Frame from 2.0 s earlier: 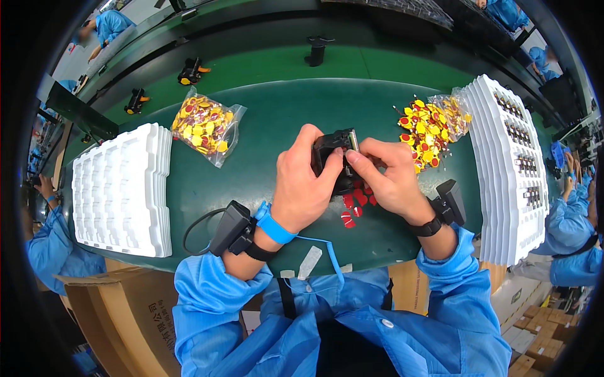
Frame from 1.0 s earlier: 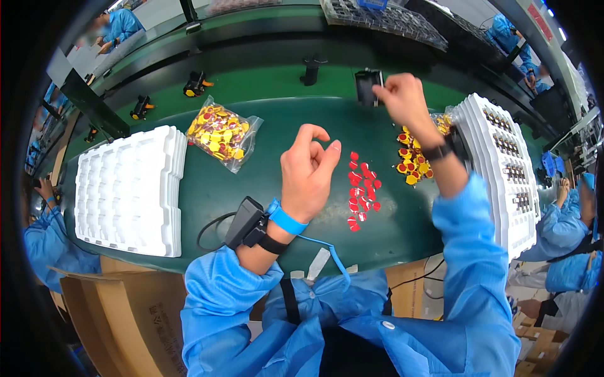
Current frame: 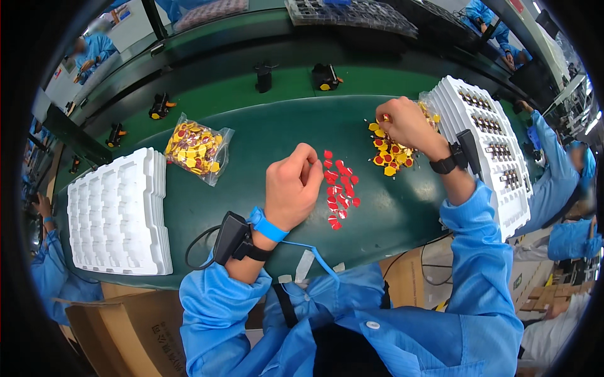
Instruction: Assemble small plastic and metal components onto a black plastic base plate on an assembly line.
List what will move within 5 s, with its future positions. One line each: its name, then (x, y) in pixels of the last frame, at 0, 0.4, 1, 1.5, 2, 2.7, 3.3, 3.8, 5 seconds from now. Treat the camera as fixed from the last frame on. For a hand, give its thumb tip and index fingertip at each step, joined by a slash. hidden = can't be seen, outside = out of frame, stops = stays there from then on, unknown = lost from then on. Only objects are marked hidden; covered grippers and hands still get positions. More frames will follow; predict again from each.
black plastic housing: (263, 76) (263, 76) (263, 76) (263, 76) (263, 76) (263, 76) (333, 142) (326, 169) (336, 163)
yellow disc with wires: hidden (374, 121) (336, 162) (335, 160) (380, 120) (371, 118) (358, 143) (332, 185) (331, 179)
left hand: (318, 163)/(313, 165) (321, 165)/(316, 168) (328, 157)/(331, 170) (331, 168)/(335, 173) (338, 166)/(330, 160) (210, 62)/(199, 74) (324, 148)/(319, 160) (335, 195)/(333, 181) (335, 186)/(328, 177)
right hand: (385, 124)/(381, 122) (376, 123)/(377, 119) (338, 172)/(337, 176) (347, 159)/(344, 176) (392, 123)/(387, 136) (380, 123)/(374, 127) (368, 145)/(364, 149) (340, 186)/(343, 187) (337, 177)/(329, 148)

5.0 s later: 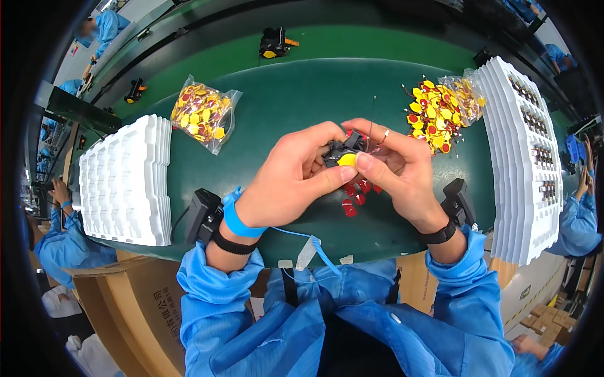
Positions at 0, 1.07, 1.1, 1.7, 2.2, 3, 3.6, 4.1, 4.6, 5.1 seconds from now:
black plastic housing: (344, 152) (344, 144) (341, 140) (337, 152) (334, 141) (352, 163) (306, 164) (281, 159) (305, 153) (337, 67)
black and metal module with ribbon cable: hidden hidden hidden hidden hidden (554, 184) (374, 152) (356, 140) (354, 139) (373, 68)
left hand: (351, 170)/(345, 157) (331, 139)/(340, 141) (328, 138)/(334, 135) (344, 141)/(347, 137) (320, 140)/(324, 138) (331, 144)/(329, 136) (346, 141)/(336, 148) (337, 137)/(323, 141) (337, 141)/(328, 144) (321, 122)/(317, 126)
right hand: (355, 160)/(350, 121) (362, 181)/(356, 133) (366, 180)/(359, 132) (361, 161)/(367, 164) (469, 157)/(469, 153) (553, 186)/(554, 192) (377, 162)/(385, 166) (357, 147)/(367, 155) (348, 150)/(359, 157) (365, 72)/(380, 83)

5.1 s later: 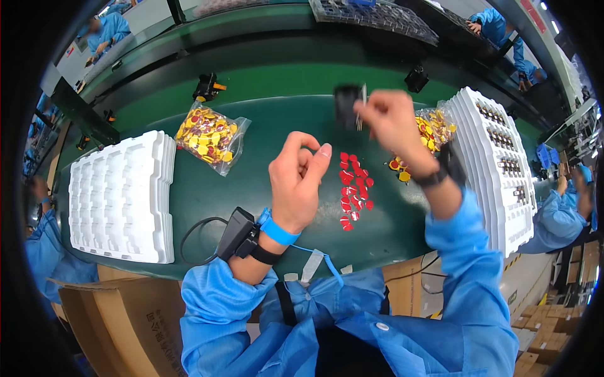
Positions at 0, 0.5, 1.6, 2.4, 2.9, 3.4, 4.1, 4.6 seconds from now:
black plastic housing: (349, 107) (330, 77) stops
yellow disc with wires: hidden hidden (372, 149) (356, 171) (358, 171) (358, 174) (404, 121) (404, 119)
left hand: (327, 149)/(321, 154) (325, 158)/(317, 163) (346, 169)/(338, 180) (352, 177)/(355, 169) (349, 175)/(356, 186) (349, 178)/(353, 189) (357, 223)/(350, 213) (370, 98)/(359, 110)
right hand: (357, 108)/(367, 118) (364, 69)/(375, 74) (373, 154)/(378, 148) (366, 165)/(360, 186) (368, 170)/(363, 177) (370, 172)/(366, 181) (413, 123)/(411, 134) (409, 121)/(406, 132)

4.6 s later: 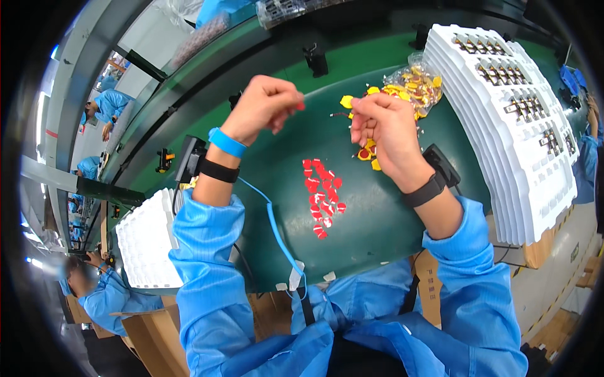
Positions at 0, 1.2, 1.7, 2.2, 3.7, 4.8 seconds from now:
black plastic housing: (316, 60) (316, 60) (285, 63) (283, 185) (283, 185) (297, 181)
yellow disc with wires: (347, 101) (348, 97) (331, 117) (306, 187) (295, 184) (300, 200)
left hand: (302, 96)/(297, 112) (286, 117)/(281, 131) (294, 62)/(289, 71) (305, 198)/(303, 185) (291, 188)/(295, 184) (292, 184)/(298, 181)
right hand: (354, 100)/(356, 113) (353, 98)/(357, 111) (335, 116)/(337, 127) (312, 186)/(320, 189) (300, 181)/(302, 160) (308, 200)/(306, 163)

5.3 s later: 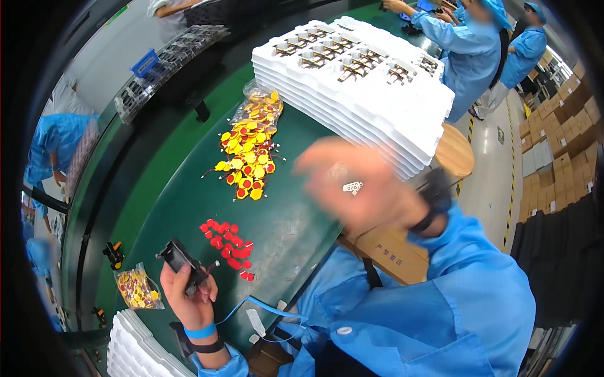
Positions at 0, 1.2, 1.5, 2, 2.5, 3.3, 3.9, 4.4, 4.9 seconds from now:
black plastic housing: (183, 265) (133, 317) (123, 331) (130, 319) (135, 316) (134, 316) (171, 145) (138, 189) (138, 189)
yellow disc with wires: hidden hidden hidden hidden hidden hidden (175, 153) (141, 199) (141, 199)
left hand: (184, 264)/(189, 257) (188, 244)/(188, 249) (185, 245)/(185, 248) (188, 245)/(190, 254) (182, 246)/(189, 254) (196, 250)/(191, 252) (194, 249)/(193, 257) (198, 251)/(197, 259) (185, 253)/(199, 256)
right hand: (318, 185)/(312, 172) (199, 249)/(211, 243) (197, 241)/(208, 235) (195, 239)/(208, 240) (197, 244)/(208, 246) (197, 242)/(208, 238) (195, 113)/(207, 109) (221, 159)/(219, 149) (203, 254)/(191, 248)

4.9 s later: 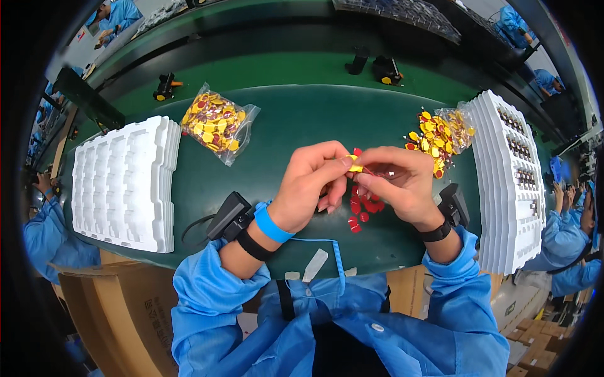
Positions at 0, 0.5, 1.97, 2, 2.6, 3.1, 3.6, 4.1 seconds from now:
yellow disc with wires: (355, 166) (361, 164) (360, 162) (360, 162) (362, 167) (420, 113) (414, 110) (403, 118)
left hand: (346, 157)/(352, 173) (353, 170)/(358, 177) (353, 169)/(358, 171) (353, 169)/(357, 171) (350, 172)/(355, 176) (367, 208)/(372, 203) (381, 139)/(364, 149) (284, 38)/(278, 56)
right hand: (358, 177)/(354, 161) (375, 164)/(367, 176) (373, 161)/(367, 176) (373, 161)/(367, 176) (380, 163)/(375, 181) (431, 120)/(422, 129) (426, 116)/(416, 125) (412, 121)/(407, 130)

